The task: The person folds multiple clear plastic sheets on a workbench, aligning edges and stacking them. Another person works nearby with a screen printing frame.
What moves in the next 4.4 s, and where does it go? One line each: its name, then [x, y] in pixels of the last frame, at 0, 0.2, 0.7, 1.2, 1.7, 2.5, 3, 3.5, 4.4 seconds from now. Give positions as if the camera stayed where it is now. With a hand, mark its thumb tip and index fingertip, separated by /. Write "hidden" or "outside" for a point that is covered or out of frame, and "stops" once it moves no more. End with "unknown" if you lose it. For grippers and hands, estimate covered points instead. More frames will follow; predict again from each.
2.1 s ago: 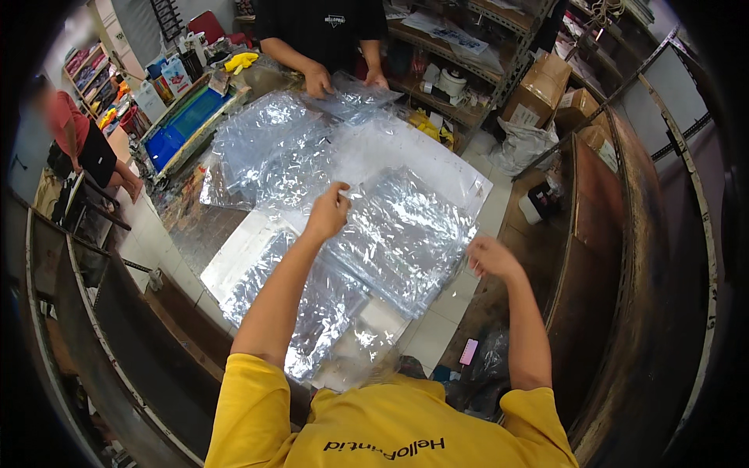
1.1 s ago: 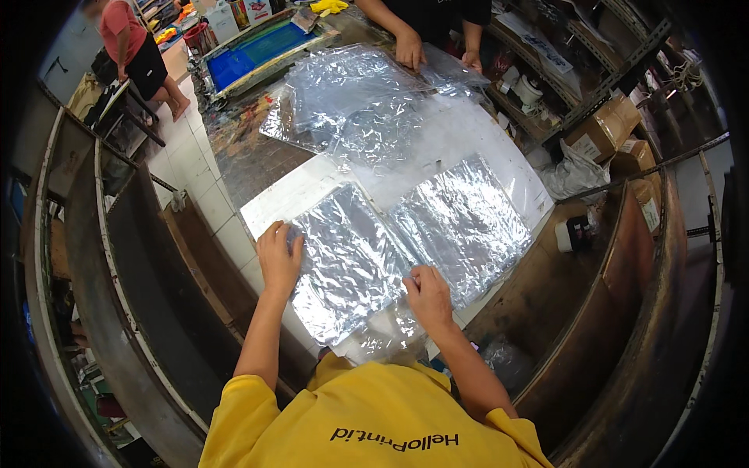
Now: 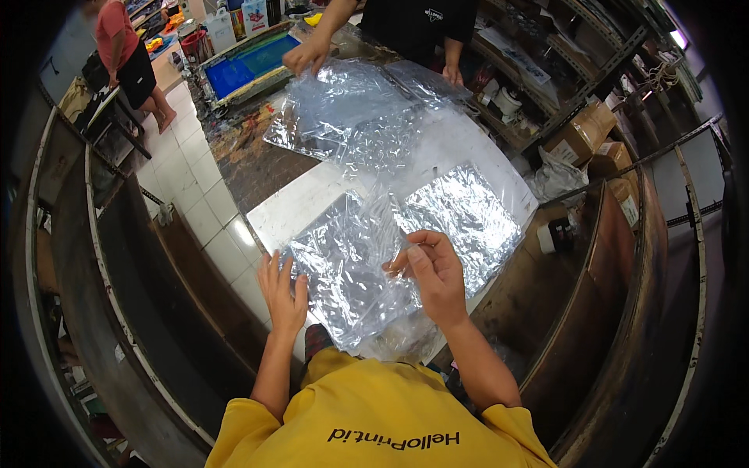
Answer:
clear plastic sheet: [351, 269] [359, 273] [365, 275] [335, 265] [376, 269] [425, 259] [372, 232] [416, 200] [451, 225]
left hand: [306, 281]/[292, 262] [346, 309]/[331, 267] [292, 267]/[301, 246] [245, 285]/[248, 251] [378, 302]/[372, 256] [336, 263]/[363, 268] [280, 170]/[284, 154] [275, 140]/[297, 119] [263, 175]/[295, 142]
right hand: [413, 252]/[409, 242] [423, 251]/[422, 247] [367, 321]/[395, 264] [408, 293]/[403, 274] [389, 305]/[390, 269] [492, 254]/[465, 225] [462, 268]/[448, 249] [520, 249]/[515, 238] [512, 281]/[504, 280]

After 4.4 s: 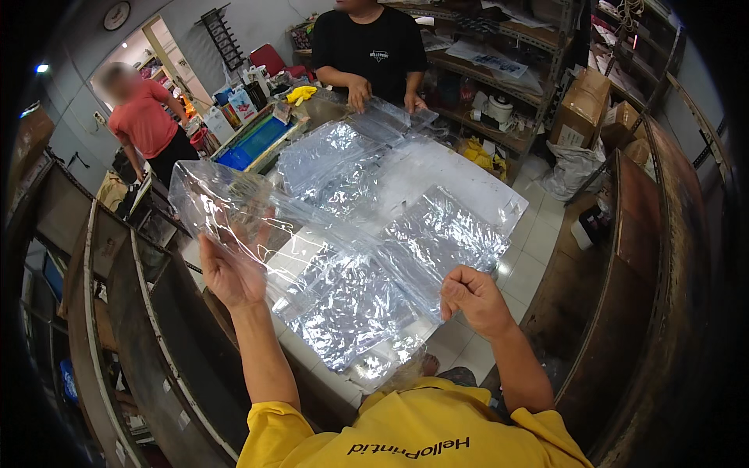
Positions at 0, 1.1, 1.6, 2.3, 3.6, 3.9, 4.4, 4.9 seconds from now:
clear plastic sheet: [322, 252] [359, 293] [356, 241] [344, 221] [308, 277] [331, 285] [445, 249] [445, 262]
left hand: [201, 242]/[203, 224] [243, 276]/[320, 267] [289, 259]/[309, 252] [275, 237]/[293, 229] [224, 250]/[238, 239] [252, 241]/[263, 242] [412, 196]/[410, 196] [408, 205]/[413, 198]
right hand: [443, 292]/[436, 292] [450, 281]/[434, 267] [432, 232]/[438, 214] [446, 215]/[441, 221] [418, 317]/[405, 224] [472, 325]/[460, 301] [513, 300]/[513, 288] [506, 326]/[502, 316]

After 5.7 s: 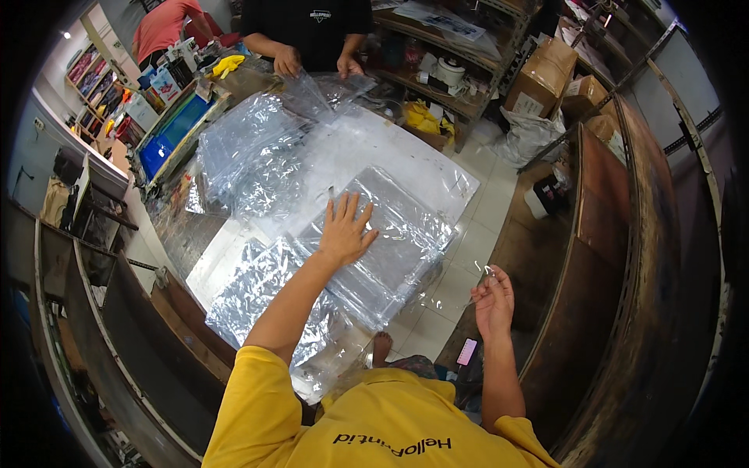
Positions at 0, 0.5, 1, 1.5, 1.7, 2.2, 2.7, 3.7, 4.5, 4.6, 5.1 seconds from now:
clear plastic sheet: [392, 246] [377, 241] stops
clear plastic sheet: [272, 298] [272, 298] [280, 311] [277, 318] [278, 319] [268, 326] [268, 323] [229, 305] [181, 317] [164, 307] [105, 310]
left hand: [377, 232]/[369, 203] [355, 228]/[344, 199] [310, 370]/[300, 349] [294, 356]/[294, 352] [291, 344]/[296, 348] [258, 343]/[261, 337] [248, 324]/[235, 303] [169, 279]/[173, 279] [119, 269]/[137, 269] [101, 256]/[119, 254] [27, 249]/[41, 240]
right hand: [490, 280]/[491, 269] [469, 296]/[477, 279] [344, 326]/[349, 305] [330, 307]/[333, 297] [341, 318]/[344, 306] [309, 340]/[322, 298] [313, 314]/[302, 308] [310, 341]/[310, 292] [334, 326]/[317, 298] [313, 338]/[300, 305] [336, 286]/[335, 268]

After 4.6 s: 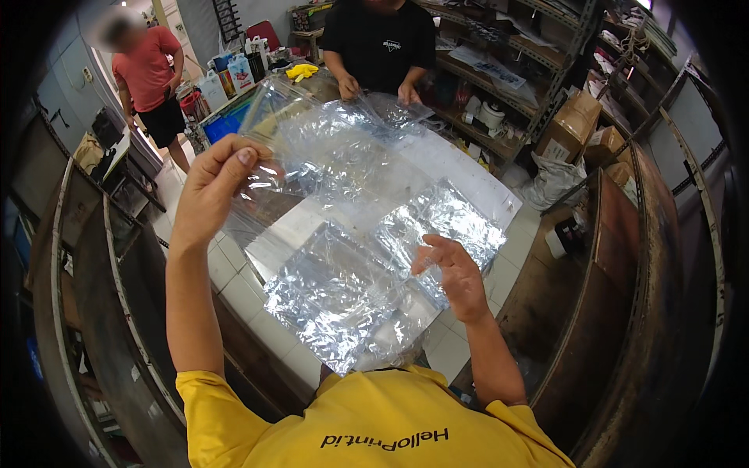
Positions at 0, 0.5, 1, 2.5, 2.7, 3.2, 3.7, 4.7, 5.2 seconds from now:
clear plastic sheet: [339, 199] [305, 161] [328, 177] [439, 226] stops
left hand: [248, 148]/[263, 158] [165, 85]/[187, 92] [179, 84]/[200, 100] [342, 227]/[331, 206] [288, 288]/[268, 272] [306, 291]/[289, 279] [300, 284]/[292, 280] [289, 272]/[293, 264] [271, 238]/[280, 245]
right hand: [432, 271]/[423, 244] [444, 239]/[443, 226] [385, 270]/[400, 200] [496, 284]/[505, 271] [400, 297]/[406, 276] [420, 271]/[427, 262] [419, 283]/[429, 259] [418, 263]/[419, 260] [434, 286]/[432, 275]

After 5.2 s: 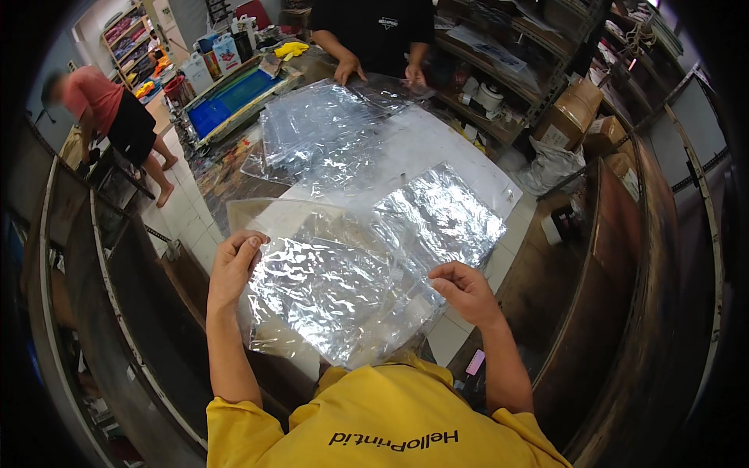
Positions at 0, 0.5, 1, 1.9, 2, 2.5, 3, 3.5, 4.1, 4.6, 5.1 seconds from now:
clear plastic sheet: [339, 278] [384, 241] [445, 207] [435, 222] [435, 222] [435, 222] [435, 222] [435, 222] [435, 222] hidden hidden
clear plastic sheet: hidden hidden [349, 282] [349, 282] [349, 282] [340, 282] [353, 289] [361, 286] [376, 282] [447, 218] [447, 225]
left hand: [255, 236]/[266, 243] [274, 201]/[282, 211] [372, 145]/[371, 151] [336, 216]/[325, 193] [293, 250]/[278, 232] [275, 261]/[273, 261] [304, 281]/[295, 267] [292, 282]/[290, 280] [303, 273]/[306, 270] [365, 188]/[367, 188] [381, 196]/[381, 185]
right hand: [432, 287]/[429, 274] [505, 279]/[506, 264] [539, 288]/[542, 268] [493, 289]/[512, 270] [489, 278]/[508, 262] [390, 322]/[398, 314] [410, 318]/[411, 312] [414, 317]/[418, 318] [463, 284]/[458, 285] [535, 266]/[531, 272] [509, 281]/[511, 267]

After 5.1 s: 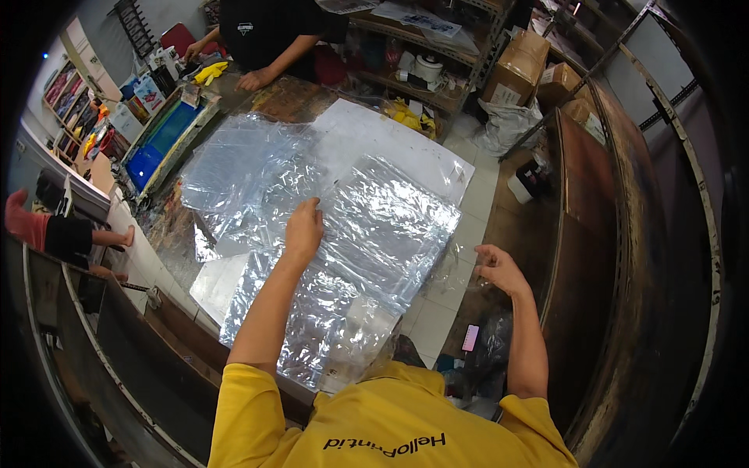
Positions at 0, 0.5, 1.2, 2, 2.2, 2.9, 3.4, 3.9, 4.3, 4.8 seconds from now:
clear plastic sheet: [302, 318] [302, 318] [302, 317] [309, 317] [324, 304] [396, 232] [392, 232] [377, 239] stops
clear plastic sheet: hidden hidden hidden hidden hidden [298, 317] [298, 317] [298, 317] [298, 317] [282, 320]
left hand: [318, 211]/[316, 199] [324, 217]/[319, 203] [263, 310]/[248, 298] [249, 303]/[251, 299] [242, 281]/[248, 282] [343, 197]/[341, 187] [336, 205]/[336, 196] [247, 311]/[227, 298] [243, 309]/[231, 302] [209, 321]/[205, 316]
right hand: [476, 268]/[476, 252] [489, 268]/[496, 254] [354, 347]/[358, 343] [385, 343]/[389, 324] [447, 329]/[445, 310] [488, 271]/[492, 258] [481, 275]/[486, 261] [420, 296]/[420, 282] [353, 331]/[356, 316] [361, 329]/[365, 322]

